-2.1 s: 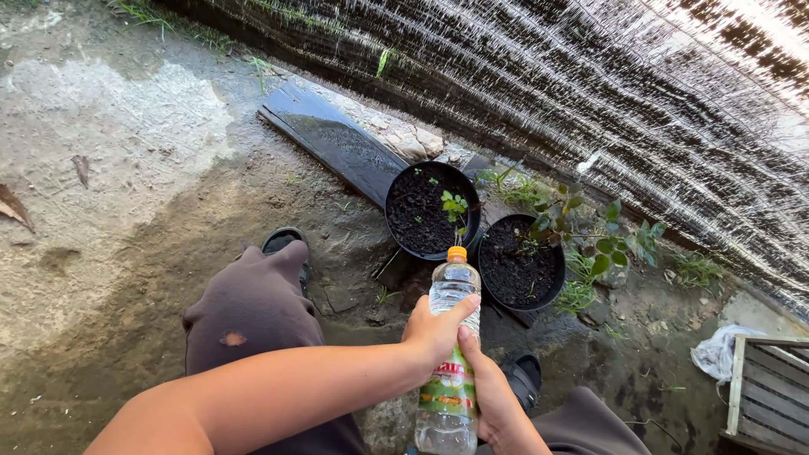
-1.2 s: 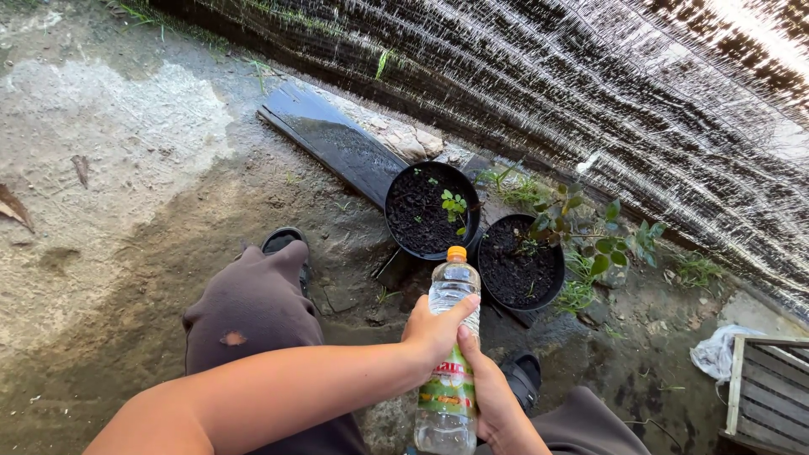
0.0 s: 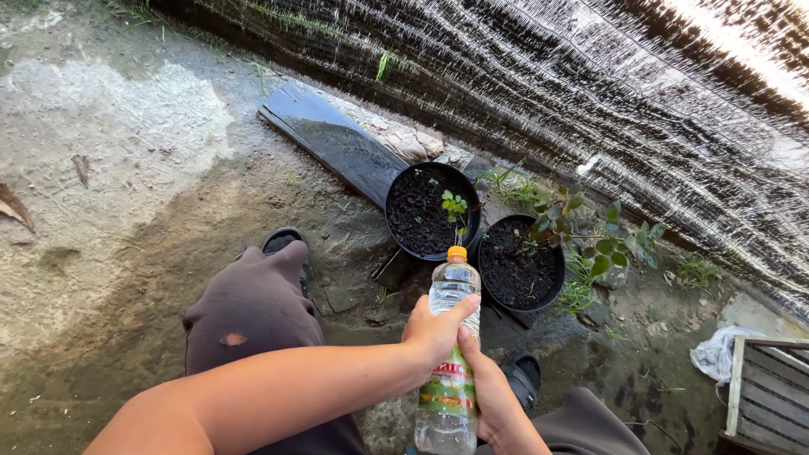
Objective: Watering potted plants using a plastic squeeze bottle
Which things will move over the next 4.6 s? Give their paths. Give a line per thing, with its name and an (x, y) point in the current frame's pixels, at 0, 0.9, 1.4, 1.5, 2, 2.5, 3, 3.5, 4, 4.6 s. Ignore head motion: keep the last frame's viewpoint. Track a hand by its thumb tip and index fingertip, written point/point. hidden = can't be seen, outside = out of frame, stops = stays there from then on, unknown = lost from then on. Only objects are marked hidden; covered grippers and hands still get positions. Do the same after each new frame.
clear plastic bottle with orange cap: (450, 353) (450, 353) (450, 353) (449, 351) (440, 353) (423, 351) (417, 352) (445, 352) (472, 374) (463, 366)
left hand: (475, 300)/(452, 309) (474, 300)/(453, 308) (474, 300)/(453, 308) (473, 300)/(451, 309) (460, 300)/(440, 308) (437, 297)/(422, 308) (429, 296)/(414, 308) (464, 298)/(445, 308) (499, 323)/(477, 331) (486, 314)/(464, 322)
right hand: (462, 330)/(429, 338) (461, 329)/(430, 341) (460, 329)/(430, 338) (460, 330)/(429, 339) (449, 330)/(419, 342) (431, 329)/(404, 343) (423, 327)/(397, 344) (455, 328)/(425, 341) (485, 349)/(452, 352) (474, 341)/(441, 346)

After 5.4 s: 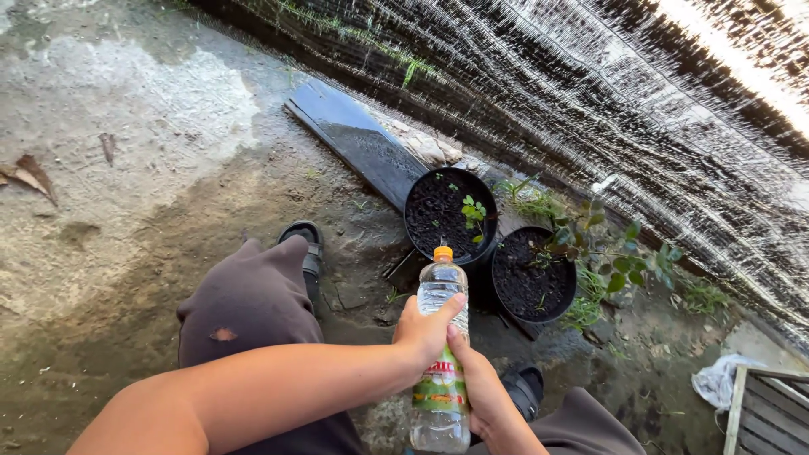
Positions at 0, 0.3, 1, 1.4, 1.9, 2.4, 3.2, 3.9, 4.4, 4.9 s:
clear plastic bottle with orange cap: (441, 351) (452, 353) (481, 391) (498, 403) (503, 410) (487, 375) (502, 376) (501, 382) (498, 377) (486, 371)
left hand: (459, 298)/(441, 309) (473, 301)/(451, 309) (525, 352)/(503, 350) (546, 375)/(529, 377) (551, 381)/(533, 384) (529, 339)/(517, 347) (545, 343)/(526, 342) (546, 360)/(530, 364) (543, 352)/(523, 351) (527, 333)/(509, 336)
right hand: (449, 329)/(423, 339) (463, 329)/(430, 339) (503, 365)/(468, 364) (522, 383)/(492, 386) (532, 392)/(502, 392) (513, 354)/(487, 356) (526, 354)/(500, 363) (532, 369)/(501, 365) (531, 362)/(497, 360) (511, 350)/(481, 354)

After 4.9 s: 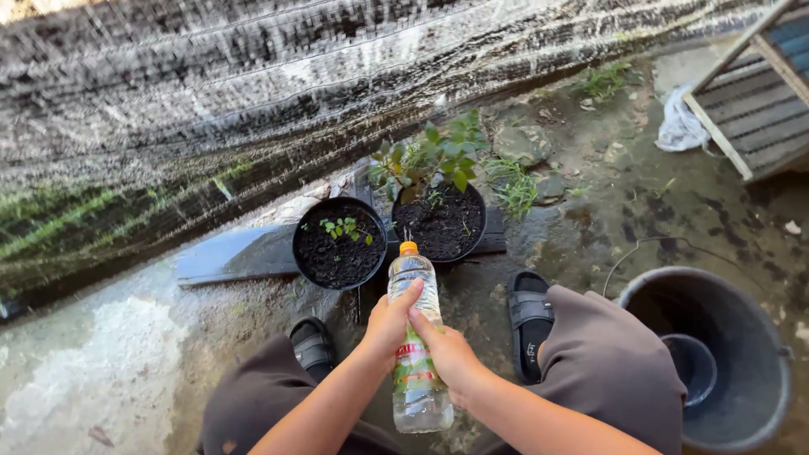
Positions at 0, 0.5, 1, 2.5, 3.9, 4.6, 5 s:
clear plastic bottle with orange cap: (416, 341) (420, 339) (437, 335) (445, 322) (439, 332) (439, 338) (443, 338)
left hand: (420, 283)/(422, 294) (423, 282)/(418, 294) (442, 278)/(438, 287) (436, 286)/(442, 281) (428, 281)/(438, 300) (431, 286)/(441, 303) (436, 287)/(444, 307)
right hand: (411, 311)/(400, 333) (413, 308)/(402, 328) (436, 302)/(422, 321) (443, 307)/(428, 306) (428, 300)/(415, 314) (430, 305)/(419, 315) (434, 305)/(421, 315)

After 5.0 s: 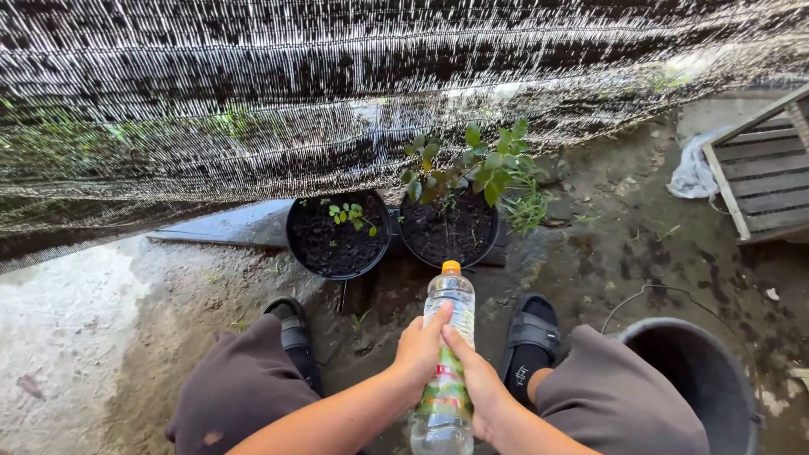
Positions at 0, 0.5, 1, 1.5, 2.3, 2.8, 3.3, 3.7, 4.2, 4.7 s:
left hand: (449, 307)/(451, 328) (456, 303)/(457, 327) (463, 307)/(462, 326) (468, 306)/(466, 328) (460, 309)/(460, 329) (444, 307)/(445, 333) (430, 307)/(435, 331) (425, 312)/(432, 335) stops
right hand: (444, 328)/(425, 332) (452, 324)/(432, 328) (456, 325)/(438, 323) (462, 325)/(442, 328) (455, 326)/(436, 328) (440, 327)/(425, 328) (430, 329)/(413, 338) (426, 332)/(408, 344) stops

